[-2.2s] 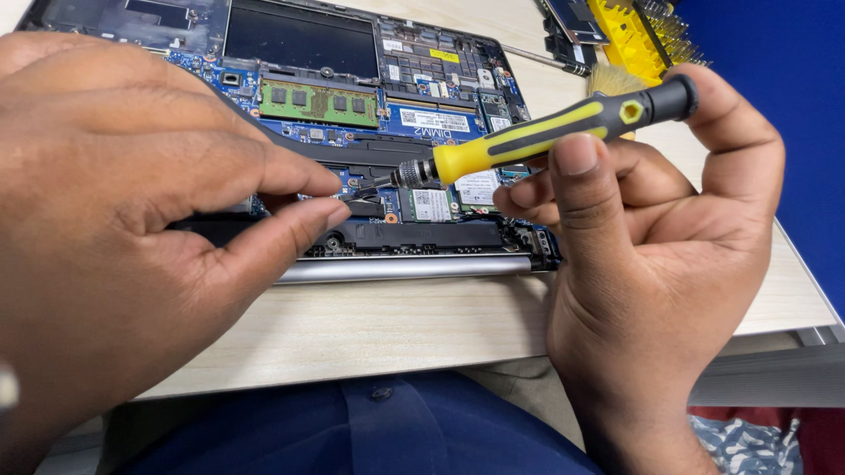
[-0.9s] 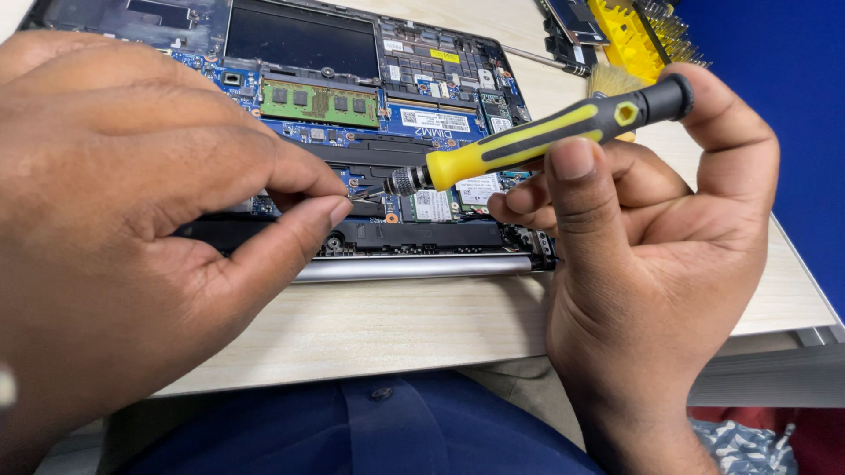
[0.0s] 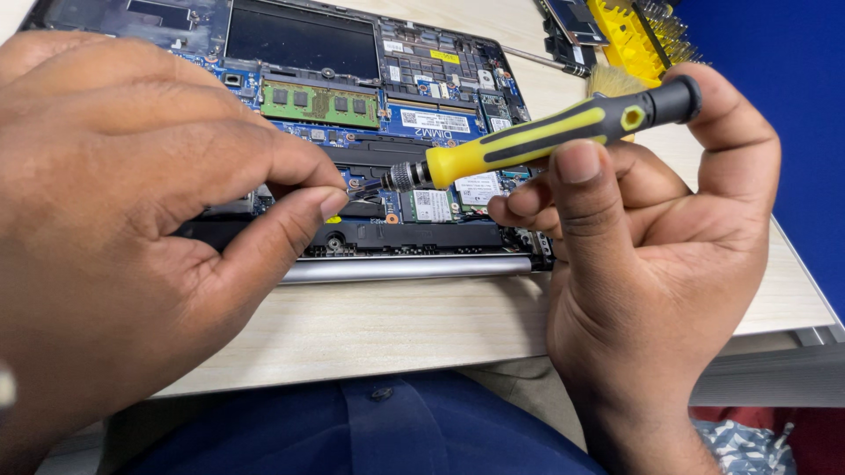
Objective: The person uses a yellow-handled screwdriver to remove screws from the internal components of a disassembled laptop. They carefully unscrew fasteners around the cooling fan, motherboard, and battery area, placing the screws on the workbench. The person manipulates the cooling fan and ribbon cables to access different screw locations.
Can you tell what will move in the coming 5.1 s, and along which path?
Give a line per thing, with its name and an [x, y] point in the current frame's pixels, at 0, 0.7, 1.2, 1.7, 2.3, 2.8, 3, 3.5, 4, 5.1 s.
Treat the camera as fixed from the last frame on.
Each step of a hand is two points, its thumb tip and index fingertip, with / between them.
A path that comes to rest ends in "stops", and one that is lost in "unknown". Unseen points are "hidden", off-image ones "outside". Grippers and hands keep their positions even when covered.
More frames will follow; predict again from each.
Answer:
yellow and gray screwdriver: [524, 142] [532, 147] [532, 148] [520, 151] [521, 142] [609, 42] [572, 4] outside outside outside
left hand: [333, 204]/[314, 184] [331, 193]/[313, 178] [329, 189]/[310, 177] [331, 206]/[307, 189] [339, 217]/[318, 174] [351, 212]/[304, 138] [352, 225]/[299, 129] [355, 230]/[295, 136] [354, 238]/[295, 143] [355, 236]/[298, 135]
right hand: [576, 146]/[670, 91] [596, 160]/[689, 100] [597, 162]/[690, 107] [584, 156]/[668, 105] [590, 139]/[654, 93] [649, 43]/[738, 8] [623, 1]/outside outside outside outside

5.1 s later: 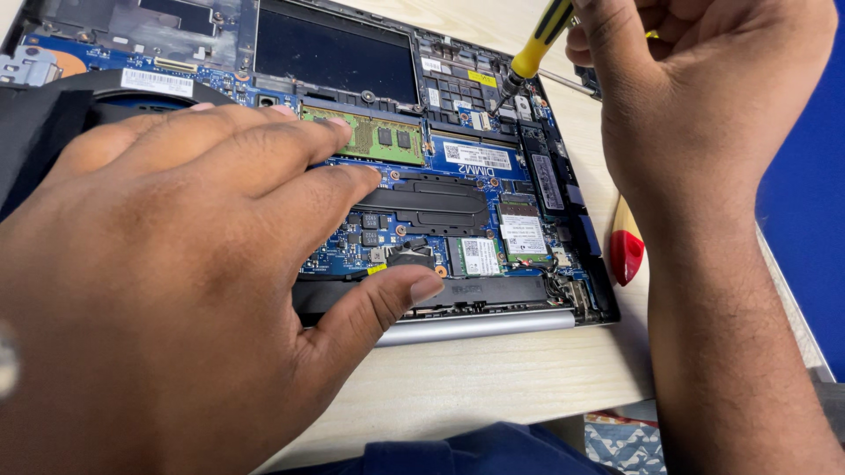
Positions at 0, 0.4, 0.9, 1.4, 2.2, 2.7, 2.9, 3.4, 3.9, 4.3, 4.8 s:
right hand: [607, 2]/[606, 7] outside/[606, 1] outside/[612, 9] outside outside/[623, 5] outside outside outside [604, 5]/outside [613, 10]/[631, 2] [610, 8]/outside

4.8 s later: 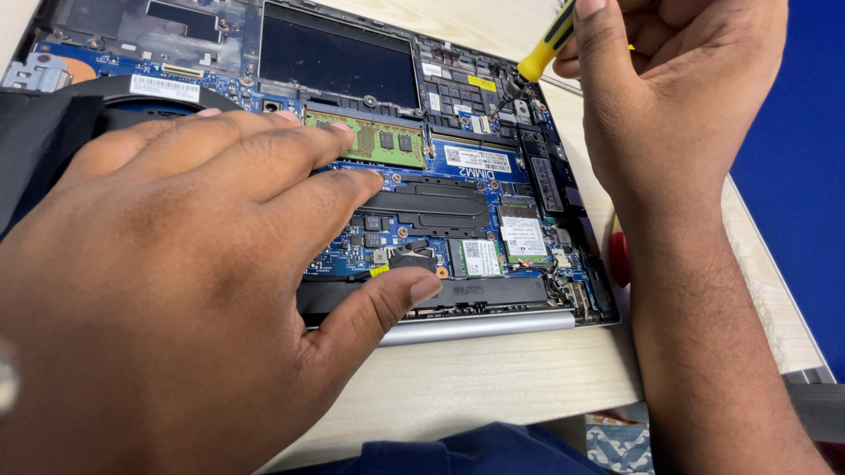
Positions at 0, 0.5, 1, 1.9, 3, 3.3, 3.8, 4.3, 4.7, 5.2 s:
yellow and gray screwdriver: [564, 25] [571, 18] [564, 15] [557, 29] [553, 29] [557, 18] outside hidden hidden hidden
left hand: [417, 293]/[355, 185] [419, 290]/[353, 184] [417, 291]/[352, 180] [414, 288]/[350, 183] [417, 295]/[350, 183] [402, 297]/[343, 194] [293, 285]/[223, 177] [239, 287]/[184, 179] [233, 287]/[178, 166] [226, 280]/[175, 160]
right hand: [607, 11]/outside [609, 13]/[616, 18] outside/[626, 10] outside [588, 16]/outside [595, 17]/outside outside outside outside outside

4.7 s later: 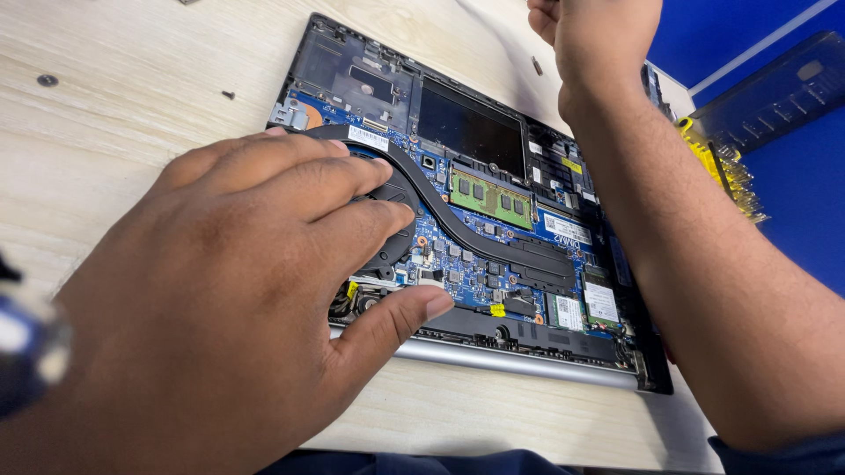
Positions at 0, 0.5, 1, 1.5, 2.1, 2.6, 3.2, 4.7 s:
yellow and gray screwdriver: hidden hidden [569, 69] [592, 196] [617, 217] [625, 213] [622, 212] [615, 214]
tiny metal screw: hidden hidden [460, 64] [459, 202] [491, 211] hidden hidden [508, 220]
left hand: [425, 313]/[392, 210] [423, 307]/[395, 206] [403, 183]/[384, 169] [444, 224]/[431, 183] [501, 245]/[470, 209] [465, 216]/[441, 208] [502, 219]/[485, 199] [498, 228]/[487, 222]
right hand: outside outside [674, 60]/[677, 62] [706, 184]/[705, 178] [737, 216]/[746, 210] [744, 217]/[752, 211] [739, 219]/[745, 212] [752, 222]/[744, 209]

